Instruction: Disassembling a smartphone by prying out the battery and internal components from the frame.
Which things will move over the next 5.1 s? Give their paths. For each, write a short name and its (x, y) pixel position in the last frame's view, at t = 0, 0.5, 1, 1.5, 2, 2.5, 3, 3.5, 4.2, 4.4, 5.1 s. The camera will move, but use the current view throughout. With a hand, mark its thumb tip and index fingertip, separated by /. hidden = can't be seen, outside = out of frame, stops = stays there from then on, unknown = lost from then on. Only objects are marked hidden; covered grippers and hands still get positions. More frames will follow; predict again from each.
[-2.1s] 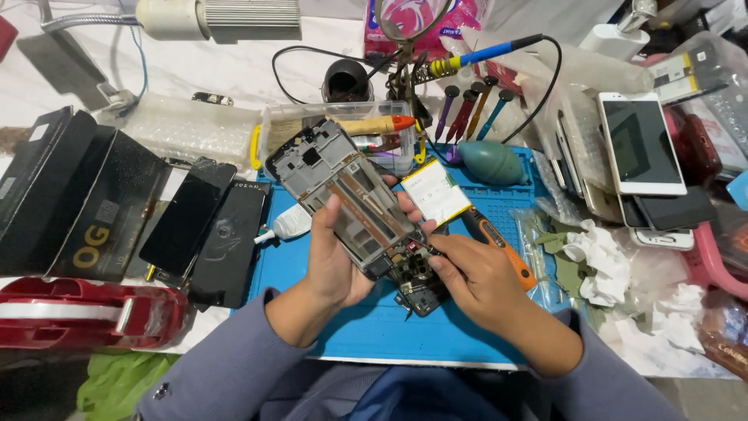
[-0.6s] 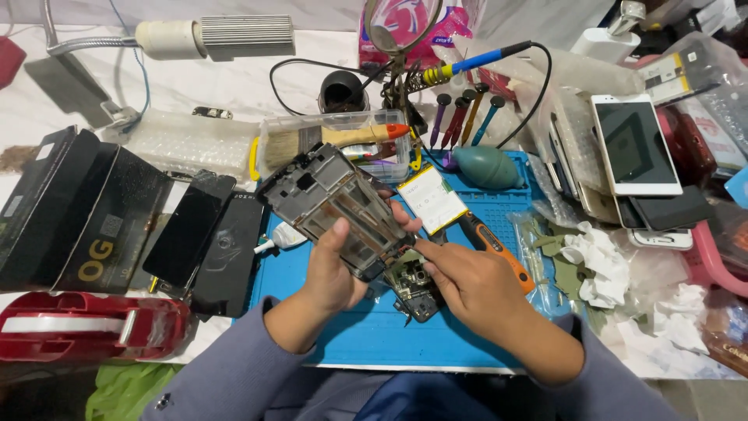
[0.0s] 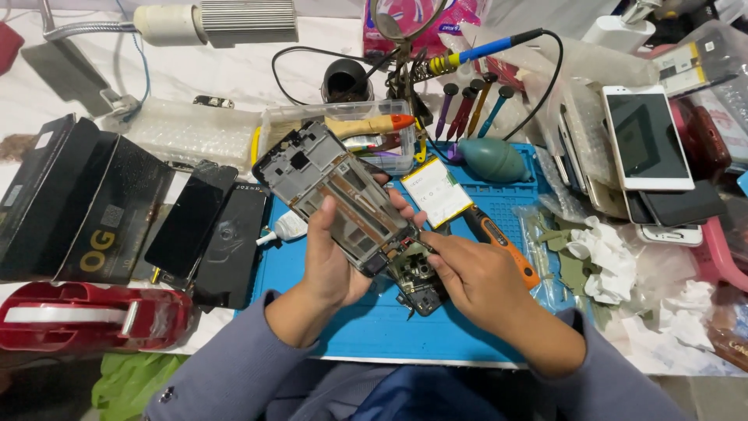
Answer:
black precision screwdriver: (429, 248) (428, 252) (427, 251) (421, 256) (421, 260) (412, 267) (418, 264) (417, 265) (412, 269) (409, 273) (405, 276)
left hand: (330, 201)/(388, 178) (338, 198)/(400, 186) (330, 196)/(395, 181) (332, 218)/(393, 186) (331, 194)/(402, 185) (311, 189)/(375, 169) (334, 194)/(395, 182) (330, 190)/(389, 177) (321, 198)/(383, 175) (314, 192)/(374, 172) (308, 192)/(367, 171)
right hand: (431, 256)/(422, 238) (429, 262)/(423, 247) (428, 258)/(420, 243) (419, 264)/(415, 249) (420, 269)/(417, 263) (412, 272)/(402, 258) (419, 273)/(409, 258) (417, 269)/(407, 257) (413, 271)/(403, 258) (409, 275)/(400, 261) (407, 281)/(398, 266)

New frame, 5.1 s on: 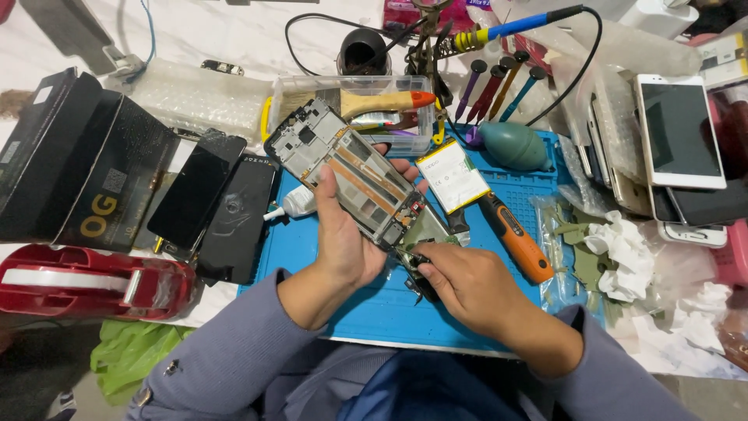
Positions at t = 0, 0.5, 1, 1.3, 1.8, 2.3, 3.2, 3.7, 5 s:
gray metal smartphone mid-frame: (345, 174) (341, 192) (332, 180) (338, 181) (353, 182) (338, 178) (340, 183) (341, 184) (370, 260)
black precision screwdriver: (418, 260) (410, 257) (408, 259) (412, 260) (419, 262) (411, 263) (415, 266) (425, 263) (465, 239)
left hand: (323, 166)/(385, 148) (340, 211)/(378, 157) (321, 200)/(371, 156) (326, 204)/(376, 157) (321, 178)/(391, 159) (311, 179)/(375, 151) (312, 189)/(377, 156) (346, 190)/(373, 155) (438, 232)/(410, 194)
right hand: (421, 265)/(411, 249) (419, 266)/(408, 251) (417, 268)/(403, 253) (418, 269)/(401, 257) (422, 270)/(411, 258) (421, 273)/(402, 246) (421, 277)/(408, 250) (430, 274)/(419, 247) (443, 249)/(442, 228)

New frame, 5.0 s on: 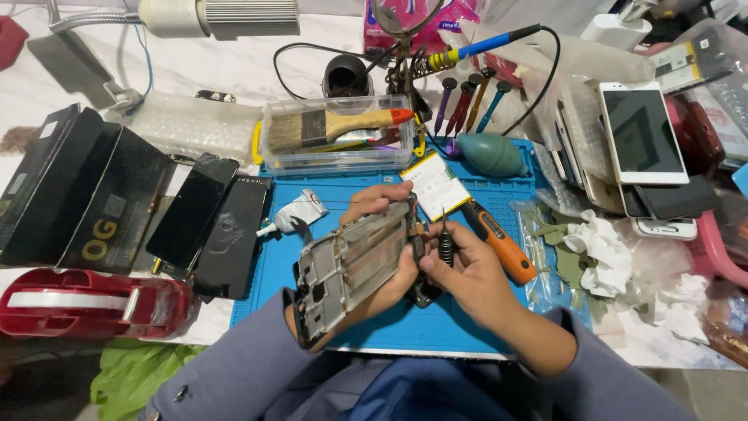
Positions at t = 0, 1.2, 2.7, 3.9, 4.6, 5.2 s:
gray metal smartphone mid-frame: (354, 269) (368, 295) (382, 292) (353, 231) (375, 257) (376, 201)
black precision screwdriver: (445, 246) (457, 249) (484, 260) (471, 225) (463, 223) (431, 234)
left hand: (413, 239)/(383, 204) (430, 255)/(403, 246) (447, 272)/(421, 255) (410, 226)/(414, 178) (411, 226)/(430, 202) (396, 225)/(409, 200)
right hand: (425, 257)/(424, 236) (430, 252)/(431, 252) (442, 258)/(455, 254) (475, 235)/(465, 209) (478, 227)/(459, 225) (447, 226)/(447, 236)

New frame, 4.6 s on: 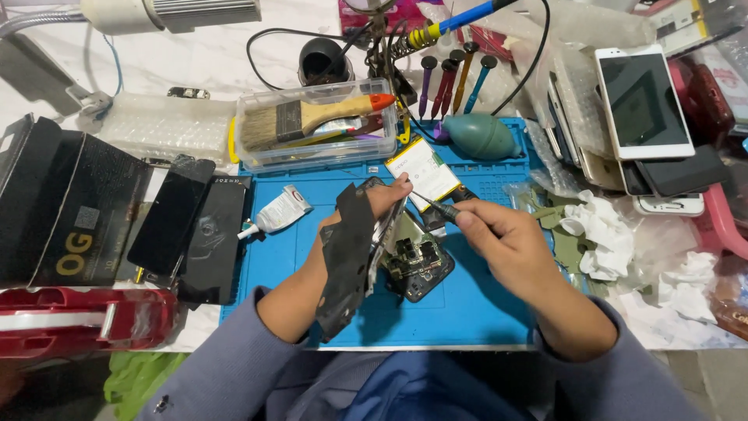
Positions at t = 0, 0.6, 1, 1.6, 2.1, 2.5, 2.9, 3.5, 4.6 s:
gray metal smartphone mid-frame: (354, 254) (356, 193) (365, 223) (354, 235) (366, 235) (354, 200) (350, 185) (327, 200) (350, 255)
black precision screwdriver: (448, 212) (418, 224) (437, 218) (432, 216) (433, 222) (416, 226) (409, 235) (430, 231) (434, 222)
left hand: (391, 219)/(410, 191) (378, 217)/(391, 190) (391, 223)/(403, 191) (388, 221)/(398, 187) (387, 235)/(395, 207) (378, 226)/(393, 210) (365, 229)/(384, 200) (373, 218)/(394, 197) (382, 224)/(399, 186)
right hand: (464, 215)/(444, 213) (433, 215)/(434, 225) (453, 213)/(476, 244) (446, 218)/(444, 235) (440, 221)/(437, 227) (421, 233)/(430, 220) (425, 232)/(419, 231) (421, 240)/(427, 211) (441, 228)/(425, 222)

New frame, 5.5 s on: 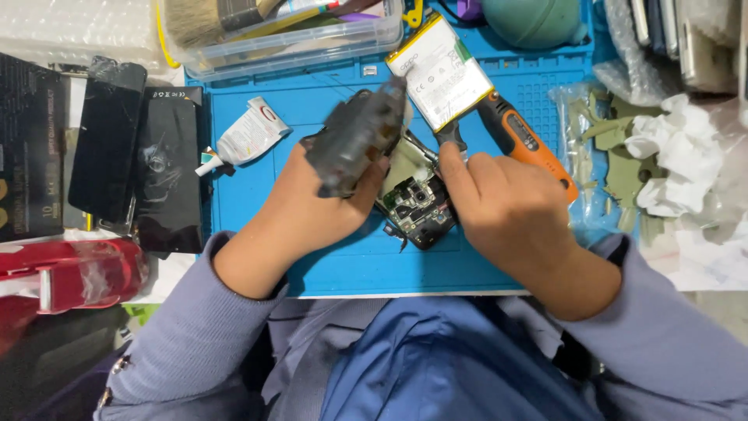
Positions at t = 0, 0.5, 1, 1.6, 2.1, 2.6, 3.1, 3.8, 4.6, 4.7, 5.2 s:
gray metal smartphone mid-frame: (358, 136) (349, 192) (359, 186) (330, 155) (318, 121) (386, 186) (376, 158) (325, 133) (318, 139) (330, 153) (307, 118)
black precision screwdriver: (437, 161) (462, 152) (461, 158) (453, 159) (471, 149) (464, 152) (447, 164) (455, 160) (460, 161) (452, 150) (462, 162)
left hand: (384, 159)/(383, 149) (389, 153)/(409, 110) (384, 163)/(411, 114) (388, 156)/(405, 144) (401, 137)/(408, 98) (407, 193)/(410, 129) (391, 173)/(400, 172) (376, 153)/(403, 105) (384, 149)/(404, 105) (384, 143)/(402, 112) (398, 149)/(424, 111)
right hand: (462, 151)/(453, 148) (480, 161)/(455, 152) (461, 168)/(471, 164) (444, 175)/(448, 145) (464, 162)/(450, 124) (479, 154)/(436, 150) (444, 178)/(452, 155) (452, 170)/(460, 150) (462, 173)/(452, 147) (479, 166)/(450, 149) (479, 159)/(447, 148)

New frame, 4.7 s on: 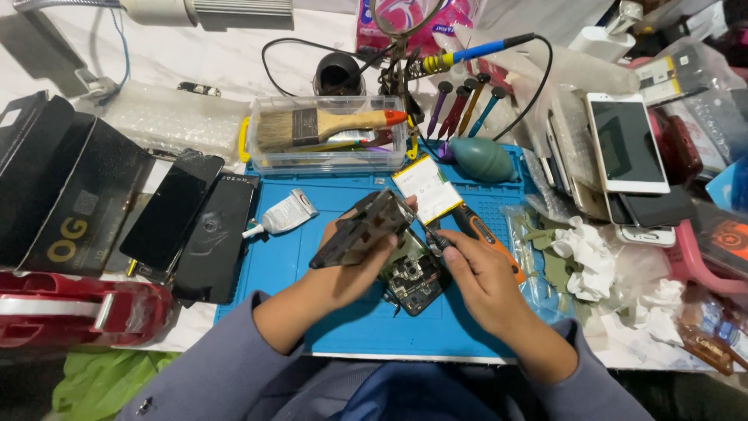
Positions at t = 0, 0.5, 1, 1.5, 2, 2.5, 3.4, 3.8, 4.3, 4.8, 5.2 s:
gray metal smartphone mid-frame: (362, 228) (349, 206) (346, 202) (346, 203) (354, 206) (356, 212) (363, 211) (359, 212) (347, 200) (394, 273) (383, 252)
black precision screwdriver: (437, 239) (444, 247) (448, 244) (447, 244) (447, 244) (443, 243) (441, 238) (438, 241) (442, 243) (451, 247) (439, 248)
left hand: (400, 224)/(409, 209) (406, 230)/(421, 211) (414, 227)/(423, 209) (414, 224)/(420, 206) (399, 231)/(416, 208) (411, 226)/(419, 210) (397, 234)/(408, 200) (405, 228)/(407, 206) (413, 226)/(414, 204) (418, 249)/(420, 213) (409, 251)/(411, 232)
right hand: (456, 250)/(435, 239) (456, 245)/(434, 238) (464, 248)/(434, 248) (462, 247)/(434, 247) (458, 252)/(435, 246) (457, 246)/(435, 244) (451, 251)/(432, 245) (452, 247)/(431, 245) (458, 249)/(430, 248) (463, 243)/(437, 260) (440, 259)/(449, 241)

